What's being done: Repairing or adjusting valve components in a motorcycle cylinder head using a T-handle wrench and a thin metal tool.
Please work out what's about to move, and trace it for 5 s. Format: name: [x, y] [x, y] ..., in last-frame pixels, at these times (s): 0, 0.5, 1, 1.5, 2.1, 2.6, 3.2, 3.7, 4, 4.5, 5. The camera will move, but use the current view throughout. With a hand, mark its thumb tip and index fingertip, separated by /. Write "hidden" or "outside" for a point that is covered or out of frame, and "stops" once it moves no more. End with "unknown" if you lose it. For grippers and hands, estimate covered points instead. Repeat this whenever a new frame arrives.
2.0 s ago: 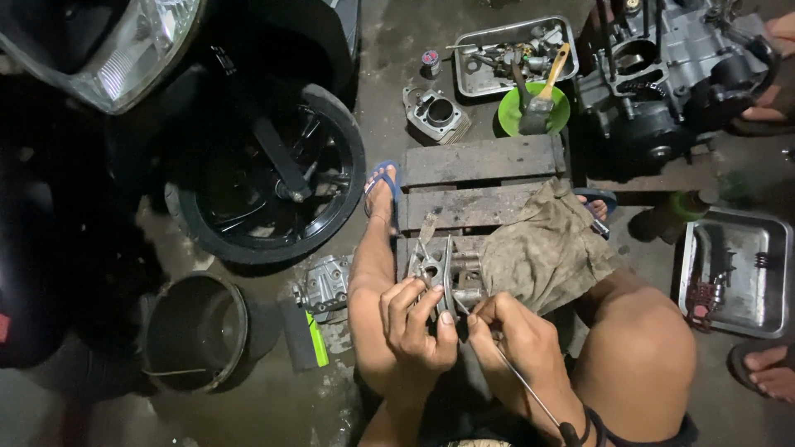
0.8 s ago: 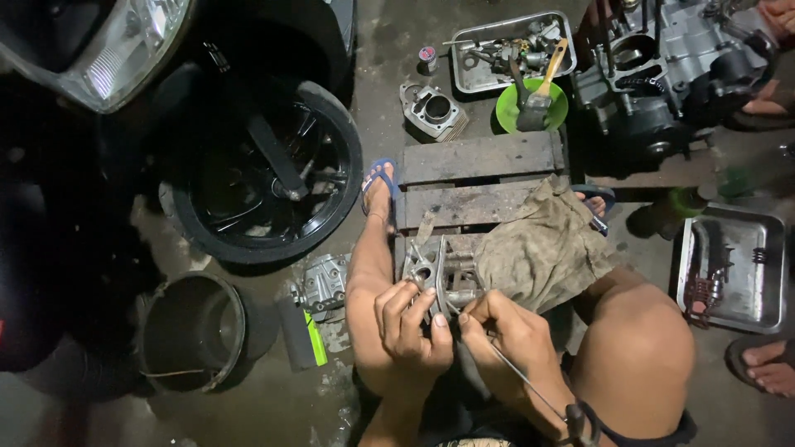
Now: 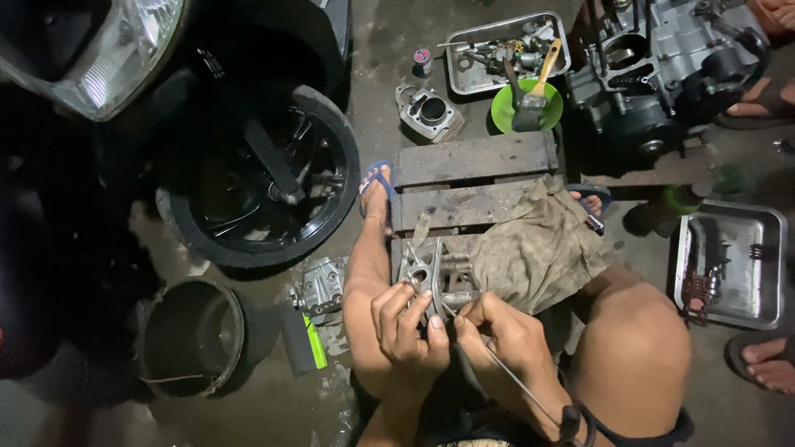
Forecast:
thin metal rod tool with black T-handle: [517, 381] [516, 379] [515, 377] [518, 371] [488, 371] [487, 371] [478, 375] [594, 182] [643, 249] [496, 369] [486, 378]
left hand: [436, 319]/[428, 295] [435, 318]/[429, 294] [436, 318]/[429, 295] [433, 317]/[424, 293] [421, 310]/[412, 287] [415, 309]/[406, 285] [420, 308]/[409, 284] [411, 295]/[402, 270] [401, 289]/[394, 265] [414, 301]/[403, 276] [431, 312]/[417, 287]
right hand: [465, 326]/[475, 335] [469, 325]/[479, 333] [471, 325]/[479, 332] [466, 325]/[475, 329] [447, 326]/[453, 322] [450, 322]/[459, 323] [441, 318]/[446, 317] [483, 196]/[499, 204] [569, 159]/[570, 175] [456, 325]/[448, 313] [453, 334]/[454, 326]

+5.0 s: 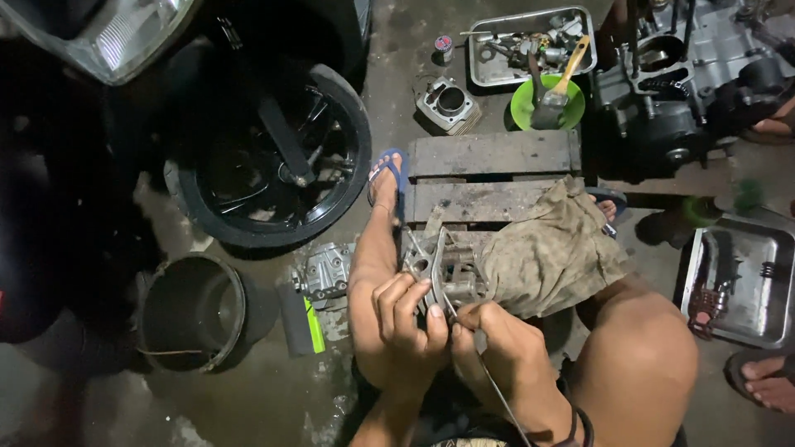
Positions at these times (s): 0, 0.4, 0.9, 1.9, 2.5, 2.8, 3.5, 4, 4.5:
silver motorcycle cylinder head: [440, 276] [444, 277] [447, 279] [455, 281] stops
thin metal rod tool with black T-handle: [492, 382] [509, 385] [515, 382] [531, 382] [533, 380] [532, 384] [520, 387] stops
left hand: [438, 311]/[426, 284] [444, 315]/[432, 290] [451, 316]/[441, 292] [462, 317]/[453, 295] stops
right hand: [460, 336]/[462, 327] [468, 334]/[469, 329] [477, 333]/[480, 328] [495, 333]/[499, 336] [489, 330]/[495, 333] [484, 333]/[488, 337] [482, 334]/[486, 336] [482, 336]/[481, 332] [485, 333]/[488, 335]

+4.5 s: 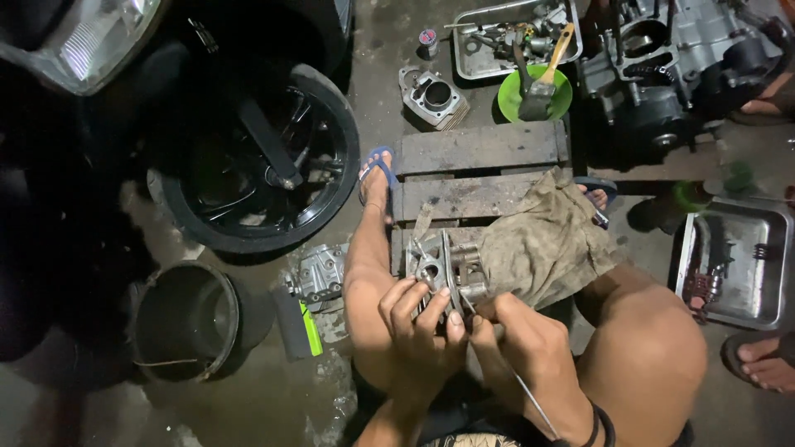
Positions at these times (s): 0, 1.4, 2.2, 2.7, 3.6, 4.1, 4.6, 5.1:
silver motorcycle cylinder head: [447, 277] [447, 279] [444, 286] [429, 287] [456, 289] stops
thin metal rod tool with black T-handle: [519, 380] [515, 382] [563, 385] [605, 350] [561, 366] [560, 359] [573, 353] [579, 349]
left hand: [454, 314]/[445, 293] [453, 314]/[446, 295] [445, 319]/[436, 300] [412, 311]/[398, 293] [475, 323]/[469, 313] [476, 323]/[472, 313] stops
right hand: [477, 328]/[480, 330] [476, 333]/[484, 334] [514, 321]/[517, 314] [571, 296]/[563, 276] [507, 322]/[511, 315] [511, 312]/[510, 300] [516, 307]/[517, 302] [515, 305]/[516, 302]

